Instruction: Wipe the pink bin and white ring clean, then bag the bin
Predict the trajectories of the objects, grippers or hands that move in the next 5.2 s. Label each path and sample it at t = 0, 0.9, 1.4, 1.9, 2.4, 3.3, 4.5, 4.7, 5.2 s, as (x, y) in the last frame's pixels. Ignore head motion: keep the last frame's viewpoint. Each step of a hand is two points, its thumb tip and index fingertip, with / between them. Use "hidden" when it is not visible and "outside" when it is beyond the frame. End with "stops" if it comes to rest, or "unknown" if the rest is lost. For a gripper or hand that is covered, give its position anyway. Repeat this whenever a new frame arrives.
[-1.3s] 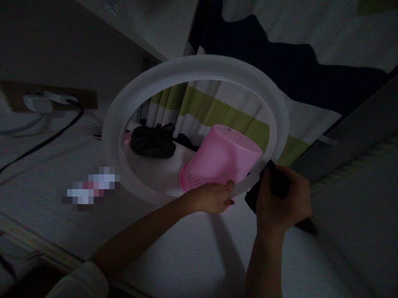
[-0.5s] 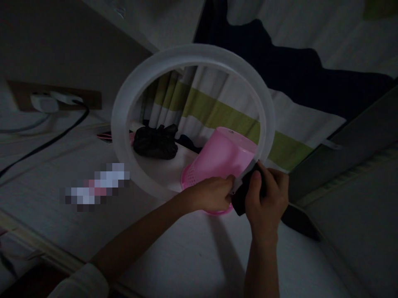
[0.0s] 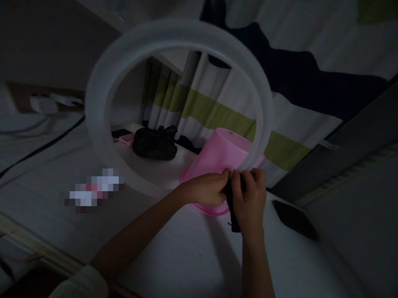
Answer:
translucent white plastic ring: (180, 112) (229, 92) (234, 84) (319, 86) (328, 102) (316, 100) (306, 110) (317, 109) (307, 130)
black cloth: (234, 199) (229, 208) (229, 208) (254, 183) (240, 175) (222, 168) (216, 173) (222, 179) (218, 174)
left hand: (225, 192)/(231, 180) (227, 193)/(239, 190) (228, 190)/(238, 186) (258, 195)/(247, 182) (251, 176)/(243, 169) (230, 163)/(227, 159) (222, 160)/(223, 156) (230, 166)/(231, 162) (225, 163)/(226, 157)
right hand: (233, 172)/(233, 178) (246, 192)/(258, 165) (243, 182)/(255, 174) (269, 173)/(288, 177) (254, 173)/(266, 177) (260, 175)/(250, 169) (301, 186)/(275, 171) (292, 189)/(265, 180) (303, 192)/(272, 185)

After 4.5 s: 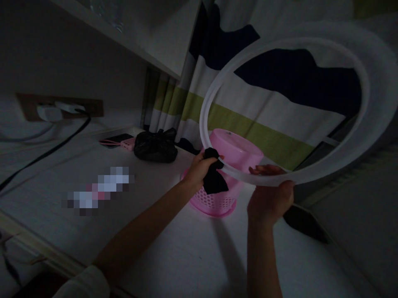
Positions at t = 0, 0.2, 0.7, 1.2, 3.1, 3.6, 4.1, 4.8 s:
translucent white plastic ring: (295, 106) (305, 104) (299, 125) (303, 115) hidden hidden hidden (287, 106)
black cloth: (213, 173) (218, 179) (215, 174) (199, 156) (209, 168) (199, 160) (204, 166) (220, 179)
left hand: (219, 160)/(219, 156) (226, 166)/(227, 162) (222, 163)/(223, 157) (206, 148)/(208, 144) (218, 159)/(216, 154) (207, 152)/(208, 144) (215, 153)/(214, 150) (228, 164)/(227, 168)
right hand: (295, 182)/(270, 168) (286, 186)/(259, 178) (298, 188)/(268, 183) (343, 211)/(291, 195) unknown

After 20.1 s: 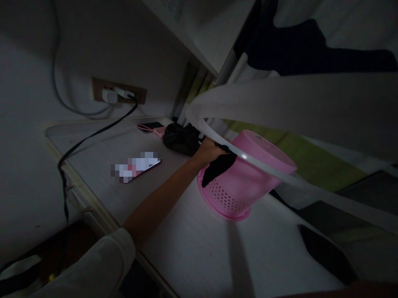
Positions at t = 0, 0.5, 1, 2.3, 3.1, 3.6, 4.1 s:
translucent white plastic ring: hidden hidden (290, 113) (311, 102) (321, 116) (323, 138) (323, 110)
black cloth: hidden hidden hidden (239, 190) (234, 186) (219, 171) (227, 175)

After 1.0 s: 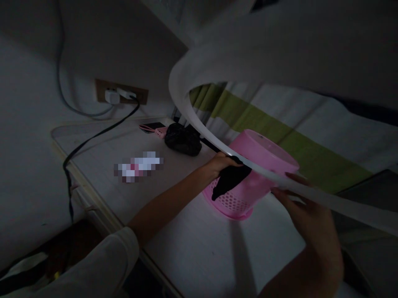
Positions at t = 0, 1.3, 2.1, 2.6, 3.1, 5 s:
translucent white plastic ring: (292, 112) (314, 100) (324, 114) (326, 137) (325, 108) hidden
black cloth: hidden (241, 189) (236, 185) (221, 171) (229, 174) (227, 174)
right hand: (277, 191)/(285, 176) (268, 173)/(266, 174) (285, 185)/(280, 187) (294, 198)/(288, 201) (336, 197)/(329, 199) unknown

